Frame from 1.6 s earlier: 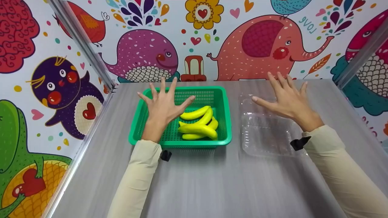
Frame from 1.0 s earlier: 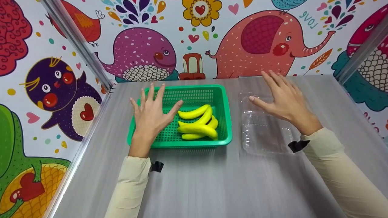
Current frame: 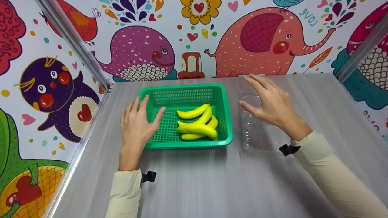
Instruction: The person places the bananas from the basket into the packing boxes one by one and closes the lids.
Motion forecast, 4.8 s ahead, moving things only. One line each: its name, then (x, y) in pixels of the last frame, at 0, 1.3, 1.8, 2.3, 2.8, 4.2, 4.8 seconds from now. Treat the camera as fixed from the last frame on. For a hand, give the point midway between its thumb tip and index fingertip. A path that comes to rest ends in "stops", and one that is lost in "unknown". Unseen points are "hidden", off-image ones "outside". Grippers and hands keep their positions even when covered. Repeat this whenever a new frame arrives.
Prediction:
yellow banana: (200, 129) (200, 129) (200, 129) (200, 129) (198, 127) (197, 124) (201, 114)
left hand: (156, 105) (142, 111) (141, 114) (138, 117) stops
right hand: (243, 94) (216, 114) (207, 122) (201, 129) (198, 131) (201, 129) (207, 120)

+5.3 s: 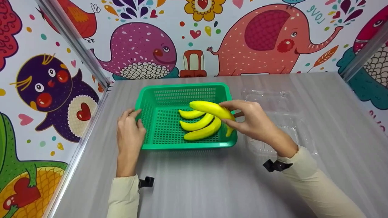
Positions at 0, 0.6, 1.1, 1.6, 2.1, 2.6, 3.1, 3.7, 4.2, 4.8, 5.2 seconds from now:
yellow banana: (216, 110) (233, 106) (247, 109) (261, 114) (268, 118) (271, 120) (274, 124) (271, 126) (267, 128) (261, 129) (261, 129)
right hand: (220, 117) (239, 115) (252, 117) (267, 122) (273, 125) (277, 127) (278, 130) (278, 131) (278, 131) (274, 128) (260, 123)

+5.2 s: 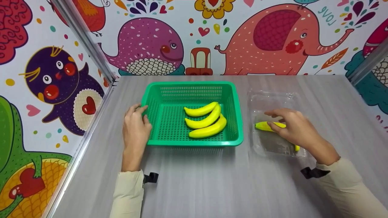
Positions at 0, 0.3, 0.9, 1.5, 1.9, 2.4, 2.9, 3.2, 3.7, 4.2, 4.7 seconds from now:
right hand: (266, 123) (254, 120) (239, 119) (223, 120) (215, 125) (208, 129) (204, 130) (204, 131) (205, 133) stops

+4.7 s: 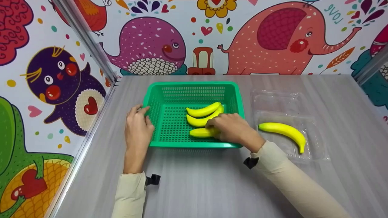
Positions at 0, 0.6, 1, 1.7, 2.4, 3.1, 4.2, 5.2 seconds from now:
yellow banana: (209, 132) (208, 129) (208, 126) (211, 122) (217, 123) (234, 122) (267, 125) (283, 136)
right hand: (209, 134) (208, 132) (208, 129) (211, 126) (216, 128) (232, 128) (263, 129) (279, 141)

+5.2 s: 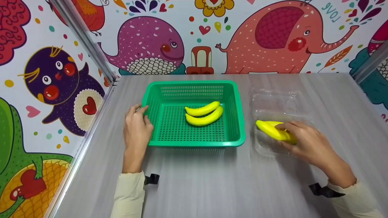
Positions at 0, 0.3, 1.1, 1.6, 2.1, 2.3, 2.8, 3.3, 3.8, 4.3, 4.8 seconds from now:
yellow banana: (281, 134) (281, 137) (281, 140) (282, 141) (281, 141) (296, 143) stops
right hand: (278, 139) (277, 141) (276, 145) (274, 147) (274, 146) (273, 142) (268, 133) (256, 128) (246, 123) (232, 121) (224, 121)

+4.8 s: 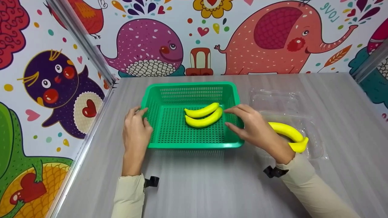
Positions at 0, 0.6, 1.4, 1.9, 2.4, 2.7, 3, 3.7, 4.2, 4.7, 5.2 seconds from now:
right hand: (224, 122) (219, 119) (211, 120) (206, 118) (201, 117) (199, 117) (197, 118) (199, 125) (200, 128) stops

